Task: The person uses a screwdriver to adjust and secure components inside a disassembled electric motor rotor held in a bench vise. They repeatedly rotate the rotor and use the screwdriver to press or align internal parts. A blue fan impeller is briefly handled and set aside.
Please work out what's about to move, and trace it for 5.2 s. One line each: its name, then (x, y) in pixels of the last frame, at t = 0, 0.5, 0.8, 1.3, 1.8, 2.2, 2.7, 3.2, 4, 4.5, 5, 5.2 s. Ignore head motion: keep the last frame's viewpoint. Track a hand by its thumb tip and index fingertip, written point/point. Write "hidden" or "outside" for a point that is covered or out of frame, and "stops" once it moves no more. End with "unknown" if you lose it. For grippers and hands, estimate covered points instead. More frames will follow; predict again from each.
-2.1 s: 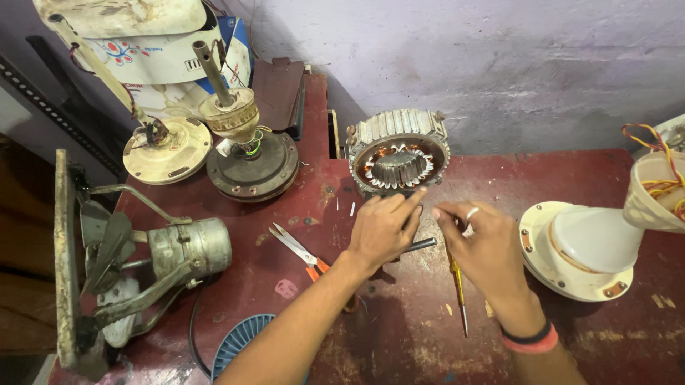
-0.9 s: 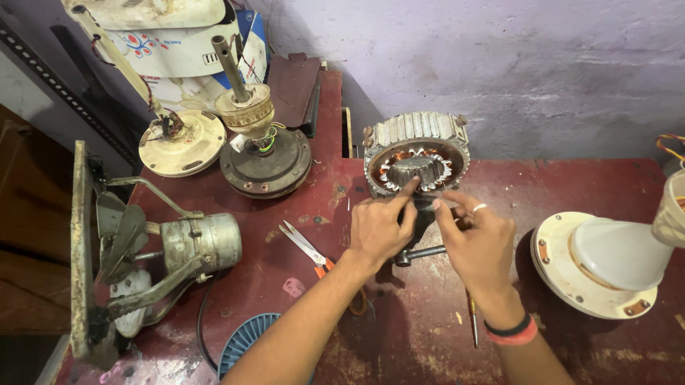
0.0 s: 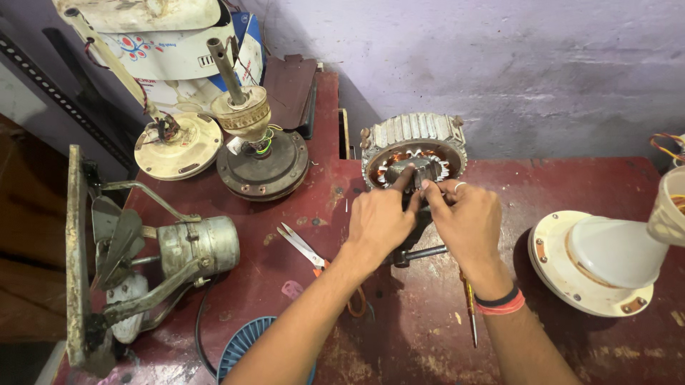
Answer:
left hand: (420, 192)/(410, 165) (411, 200)/(409, 159) (416, 204)/(408, 159) (420, 203)/(407, 165) (419, 205)/(410, 163) (422, 203)/(411, 160) (420, 203)/(413, 161) (422, 202)/(414, 160) (464, 227)/(430, 217) (453, 285)/(442, 293) (401, 372)/(392, 360) (408, 334)/(395, 311)
right hand: (427, 182)/(433, 188) (427, 184)/(432, 198) (422, 186)/(424, 203) (427, 191)/(434, 210) (425, 190)/(434, 207) (430, 197)/(440, 211) (433, 198)/(437, 215) (423, 190)/(428, 150) (435, 193)/(434, 154) stops

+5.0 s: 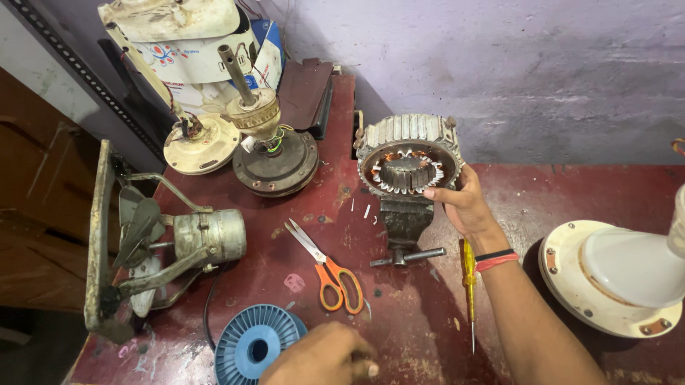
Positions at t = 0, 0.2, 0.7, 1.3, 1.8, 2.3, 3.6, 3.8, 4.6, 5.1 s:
left hand: (376, 369)/(371, 358) (384, 333)/(376, 310) (434, 293)/(428, 279) (455, 238)/(428, 230) (439, 259)/(443, 259) (393, 327)/(395, 334) (400, 334)/(399, 337) (396, 329)/(394, 304) (416, 229)/(404, 175) (423, 216)/(405, 165)
right hand: (426, 193)/(430, 155) (423, 198)/(426, 155) (418, 199)/(424, 161) (422, 199)/(424, 160) (422, 197)/(426, 159) (421, 198)/(425, 160) (429, 196)/(427, 162) (428, 196)/(426, 161) (436, 210)/(445, 207) (433, 201)/(435, 199)

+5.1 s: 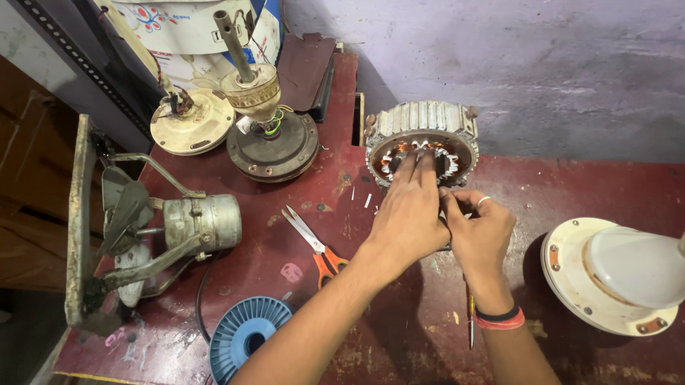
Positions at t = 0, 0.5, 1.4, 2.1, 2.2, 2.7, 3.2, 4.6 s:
left hand: (438, 208)/(422, 152) (437, 197)/(423, 164) (445, 184)/(434, 172) (438, 192)/(430, 173) (433, 188)/(429, 175) (430, 187)/(434, 169) (402, 248)/(415, 222) (434, 205)/(451, 186)
right hand: (448, 192)/(450, 190) (445, 185)/(448, 186) (446, 188)/(452, 184) (450, 205)/(453, 209) (449, 222)/(453, 223) (424, 296)/(429, 294) (471, 196)/(505, 144) (450, 217)/(458, 208)

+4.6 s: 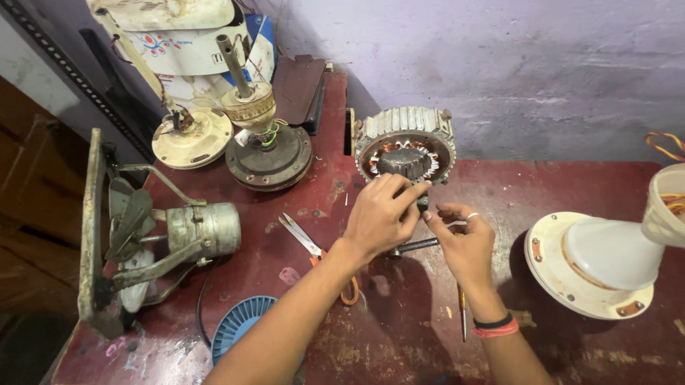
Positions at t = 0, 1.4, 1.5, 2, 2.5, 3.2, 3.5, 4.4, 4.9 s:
left hand: (413, 203)/(426, 184) (423, 211)/(418, 193) (416, 207)/(407, 188) (392, 205)/(399, 175) (393, 209)/(404, 173) (398, 207)/(402, 169) (401, 205)/(402, 164) (404, 200)/(398, 158) (410, 196)/(406, 157)
right hand: (430, 216)/(438, 208) (440, 228)/(443, 222) (439, 209)/(444, 207) (424, 176)/(429, 181) (421, 177)/(425, 183) (413, 191)/(421, 189) (413, 206)/(419, 204) (416, 182)/(423, 179) (418, 180)/(428, 183)

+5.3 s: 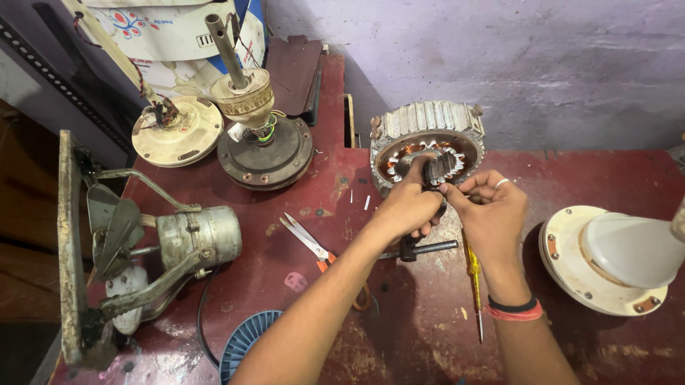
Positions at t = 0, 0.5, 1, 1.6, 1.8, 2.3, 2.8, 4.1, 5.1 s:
left hand: (438, 194)/(432, 155) (444, 189)/(434, 155) (440, 184)/(433, 153) (438, 191)/(429, 150) (441, 193)/(412, 149) (460, 222)/(431, 204) (473, 218)/(464, 224) (457, 213)/(455, 205) (442, 239)/(447, 238)
right hand: (447, 185)/(460, 189) (453, 182)/(465, 192) (461, 187)/(481, 187) (444, 184)/(453, 133) (442, 188)/(451, 137) (444, 185)/(454, 135) (447, 178)/(455, 135) (469, 169)/(457, 138) (439, 186)/(450, 145)

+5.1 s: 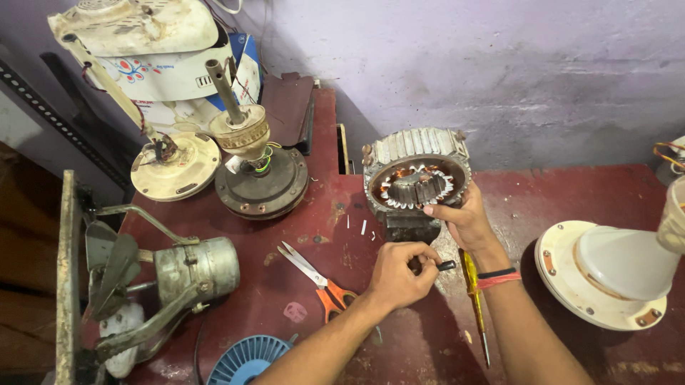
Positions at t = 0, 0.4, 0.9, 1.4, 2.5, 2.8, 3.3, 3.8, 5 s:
left hand: (432, 261)/(437, 260) (428, 257)/(433, 257) (431, 257)/(431, 259) (431, 227)/(431, 216) (428, 236)/(427, 226) (422, 237)/(422, 230) (427, 238)/(422, 226) (428, 241)/(423, 229) (426, 241)/(422, 222)
right hand: (427, 209)/(434, 170) (425, 209)/(430, 170) (426, 211)/(432, 174) (453, 210)/(470, 193) (441, 222)/(484, 167) (432, 214)/(429, 178) (432, 209)/(431, 173) (434, 210)/(436, 176) (438, 208)/(438, 174)

